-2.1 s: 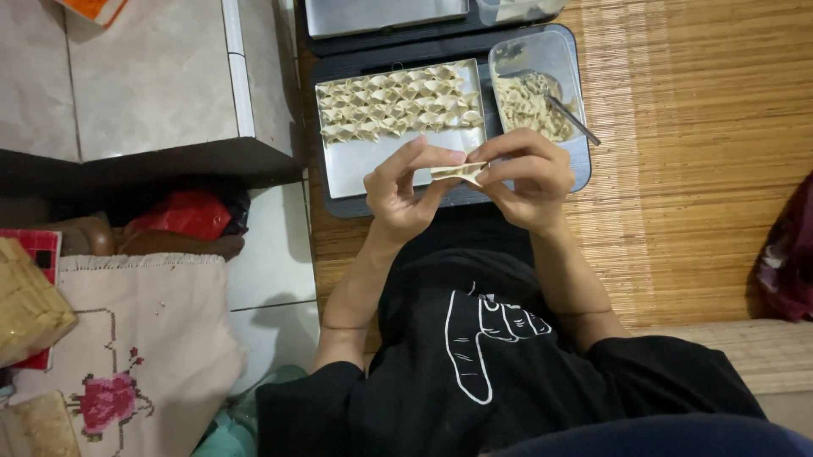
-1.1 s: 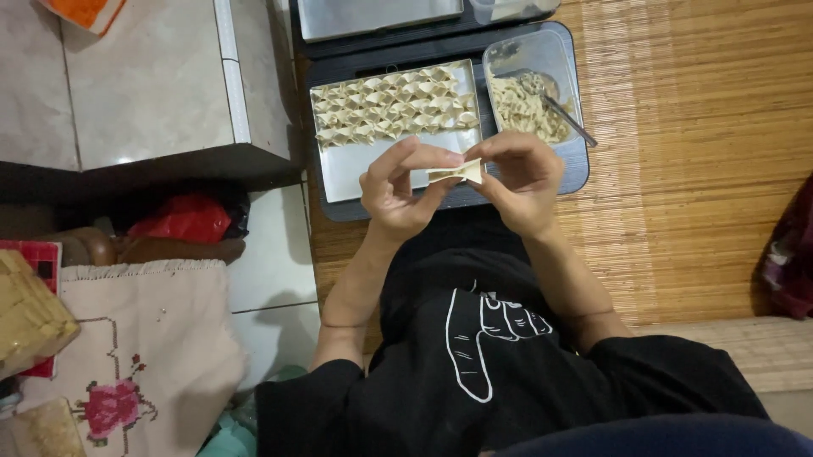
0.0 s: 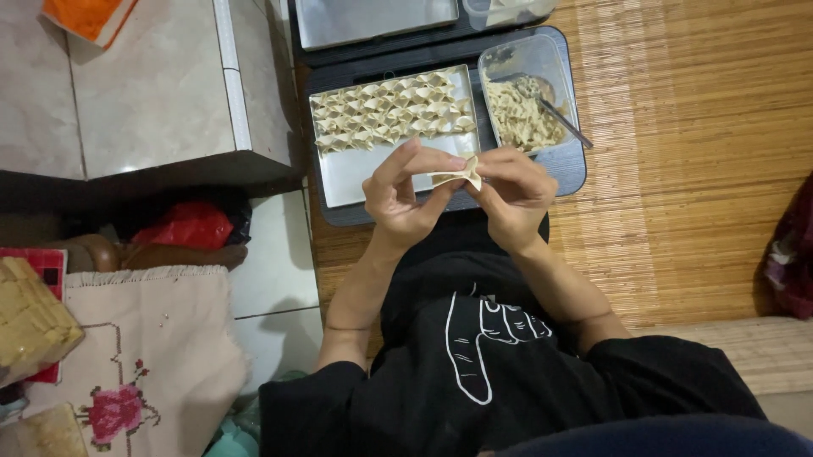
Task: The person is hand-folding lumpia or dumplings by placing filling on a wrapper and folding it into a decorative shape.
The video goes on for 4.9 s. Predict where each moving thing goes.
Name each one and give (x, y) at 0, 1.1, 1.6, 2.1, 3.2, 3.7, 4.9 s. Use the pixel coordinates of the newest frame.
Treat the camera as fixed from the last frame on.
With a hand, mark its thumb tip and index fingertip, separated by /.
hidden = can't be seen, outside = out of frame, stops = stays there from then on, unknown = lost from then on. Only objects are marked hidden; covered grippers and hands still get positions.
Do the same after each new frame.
folded flower-shaped dumpling: (462, 175) (466, 169) (464, 162) (467, 152) (469, 151) (469, 151) (479, 151)
left hand: (467, 178)/(414, 136) (469, 174)/(420, 130) (465, 167)/(416, 125) (467, 160)/(426, 119) (467, 159)/(426, 116) (469, 160)/(428, 118) (481, 179)/(444, 120)
right hand: (464, 180)/(472, 167) (461, 176)/(471, 165) (466, 169)/(476, 160) (467, 160)/(475, 150) (471, 160)/(478, 149) (469, 157)/(477, 147) (482, 148)/(487, 136)

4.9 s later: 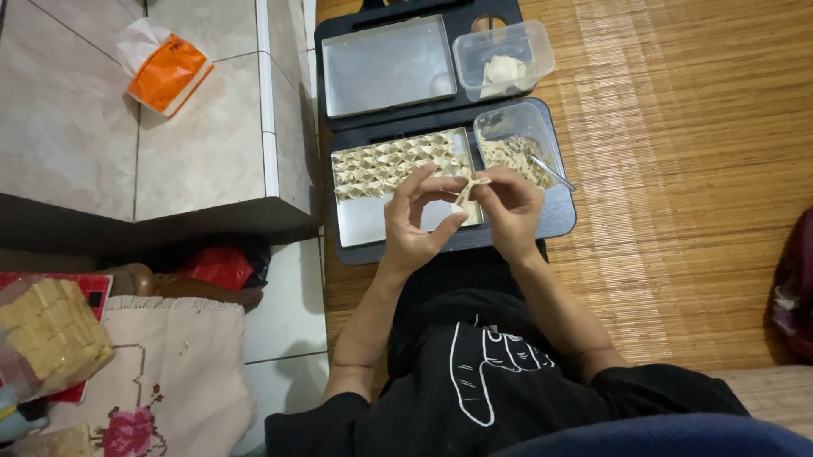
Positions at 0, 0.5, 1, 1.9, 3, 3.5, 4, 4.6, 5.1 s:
folded flower-shaped dumpling: (467, 189) (463, 186) (457, 185) (455, 189) (453, 189) (452, 188) (452, 187) (448, 186) (443, 187)
left hand: (470, 211)/(435, 162) (463, 200)/(448, 179) (461, 197)/(441, 176) (443, 185)/(454, 171) (443, 187)/(451, 176) (443, 187)/(452, 176) (444, 185)/(451, 175) (440, 182)/(448, 172) (445, 191)/(444, 180)
right hand: (471, 188)/(475, 178) (459, 205)/(469, 186) (465, 186)/(466, 181) (467, 180)/(467, 178) (469, 187)/(470, 175) (471, 184)/(469, 176) (470, 183)/(468, 171) (467, 189)/(467, 166) (489, 172)/(486, 156)

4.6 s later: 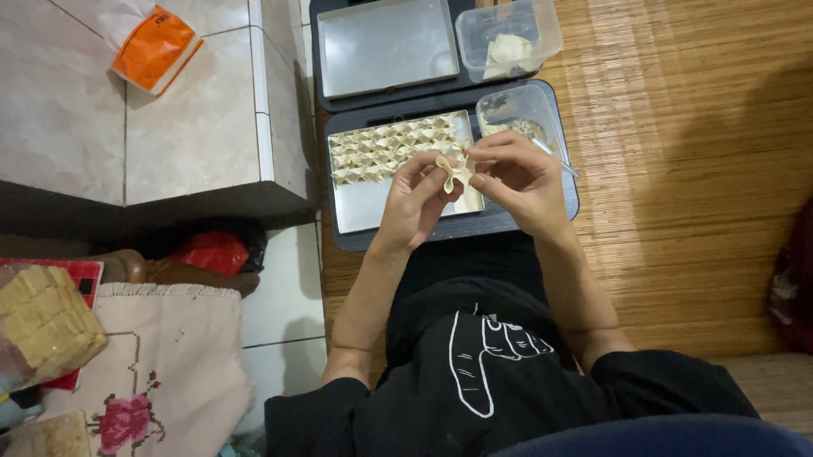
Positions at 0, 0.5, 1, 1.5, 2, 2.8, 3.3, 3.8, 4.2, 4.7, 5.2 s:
folded flower-shaped dumpling: (451, 173) (444, 173) (434, 172) (448, 175) (452, 190) (458, 204) (462, 207) (461, 204) (467, 192) (468, 198) (471, 200)
left hand: (442, 168)/(450, 158) (447, 177)/(445, 166) (426, 174)/(427, 168) (436, 173)/(444, 167) (442, 188)/(447, 182) (452, 204)/(456, 198) (459, 207)/(459, 200) (463, 204)/(460, 203) (458, 206)/(461, 194) (464, 199)/(442, 181) (469, 199)/(438, 181)
right hand: (470, 176)/(471, 152) (493, 158)/(491, 142) (481, 169)/(478, 158) (462, 177)/(463, 167) (463, 189)/(469, 178) (460, 204)/(466, 196) (461, 209)/(466, 200) (467, 204)/(466, 198) (468, 199)/(472, 190) (471, 200)/(470, 194) (476, 196)/(474, 189)

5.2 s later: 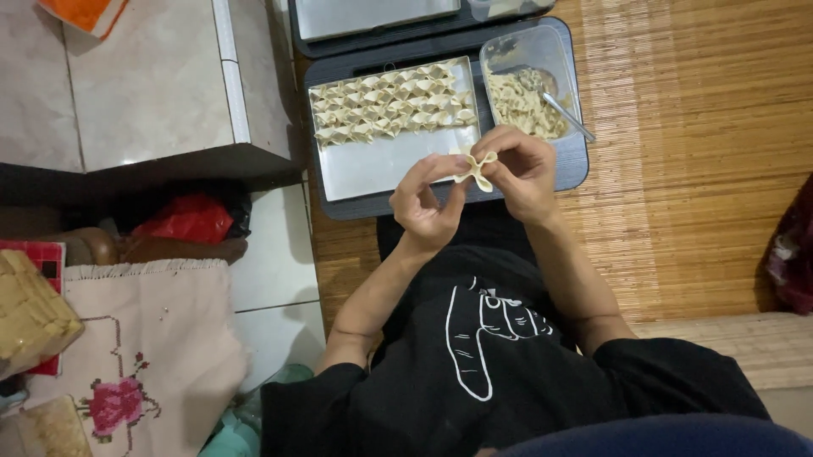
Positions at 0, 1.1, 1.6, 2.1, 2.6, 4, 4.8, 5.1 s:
folded flower-shaped dumpling: (476, 170) (476, 169) (472, 151) (470, 161) (458, 146) (360, 140) (329, 157) (327, 157)
left hand: (474, 169)/(439, 149) (473, 172)/(446, 143) (463, 163)/(434, 141) (470, 164)/(446, 141) (455, 149)/(430, 132) (365, 145)/(340, 125) (342, 166)/(317, 154) (331, 171)/(317, 158)
right hand: (481, 164)/(479, 155) (475, 170)/(478, 159) (466, 162)/(477, 152) (473, 162)/(473, 150) (464, 163)/(478, 141) (428, 147)/(425, 128) (345, 156)/(342, 148) (340, 147)/(332, 141)

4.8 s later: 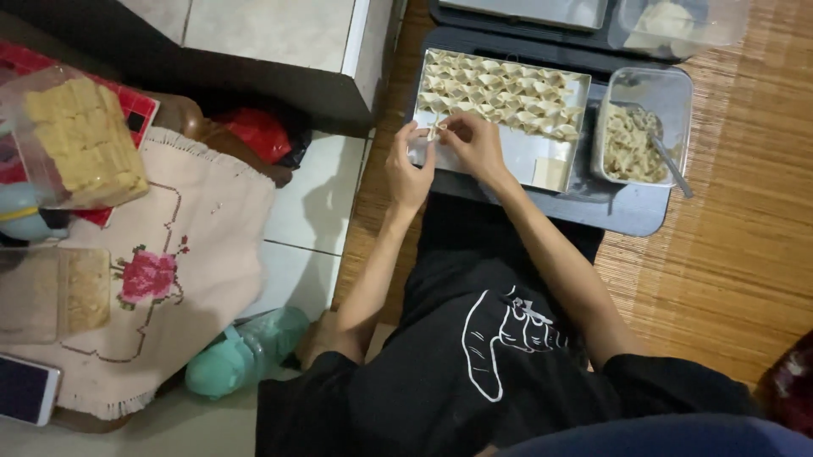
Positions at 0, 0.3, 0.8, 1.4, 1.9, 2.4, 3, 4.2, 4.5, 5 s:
square dumpling wrapper: (549, 173) (549, 173) (549, 173) (549, 173) (549, 173) (549, 173) hidden hidden (560, 182) (570, 166)
left hand: (432, 143)/(417, 123) (418, 144)/(412, 127) (418, 145)/(411, 124) (419, 149)/(413, 127) (411, 151)/(410, 128) (416, 158)/(415, 136) (423, 131)/(421, 111) (413, 147)/(420, 126) (414, 147)/(416, 126) (541, 168)/(547, 148)
right hand: (438, 135)/(438, 126) (434, 125)/(428, 117) (423, 135)/(431, 114) (431, 130)/(434, 105) (518, 189)/(521, 180) (539, 201)/(548, 185) (528, 200)/(541, 182) (544, 191)/(545, 183) (563, 180)/(567, 169) (587, 158)/(602, 155)

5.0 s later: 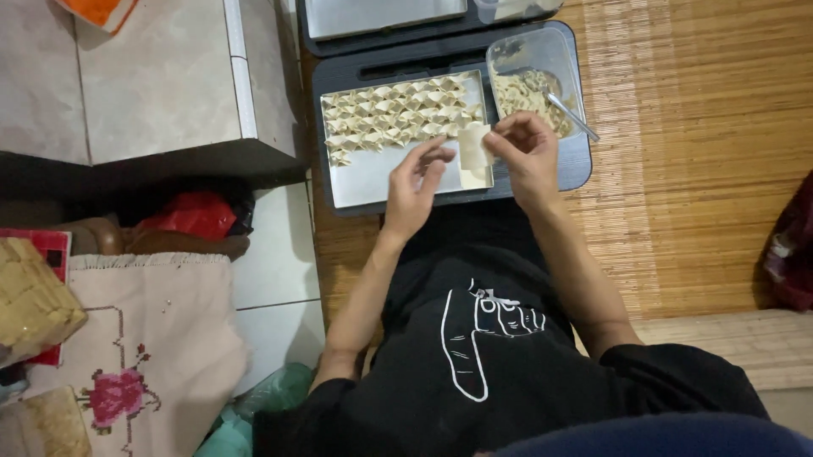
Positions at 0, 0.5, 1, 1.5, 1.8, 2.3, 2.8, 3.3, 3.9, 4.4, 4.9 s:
square dumpling wrapper: (474, 146) (458, 138) (448, 156) (434, 166) (437, 171) (439, 173) (439, 174) (465, 129) (482, 91) (480, 91) (474, 91)
metal spoon: (564, 109) (564, 109) (564, 109) (564, 109) (563, 111) (557, 60) (555, 78) (563, 84) (554, 75) (564, 72) (573, 70)
left hand: (442, 160)/(441, 140) (446, 140)/(443, 130) (433, 151)/(442, 141) (414, 168)/(421, 157) (419, 173)/(428, 157) (421, 180)/(431, 159) (422, 182)/(430, 160) (455, 149)/(450, 113) (486, 114)/(463, 76) (476, 112)/(454, 78) (464, 113)/(448, 76)
right hand: (483, 134)/(497, 126) (479, 140)/(487, 123) (464, 160)/(471, 143) (571, 144)/(592, 106) (564, 129)/(561, 119) (566, 63)/(563, 61) (564, 67)/(557, 72) (580, 73)/(569, 76) (565, 66)/(557, 72) (586, 60)/(571, 68) (608, 59)/(588, 65)

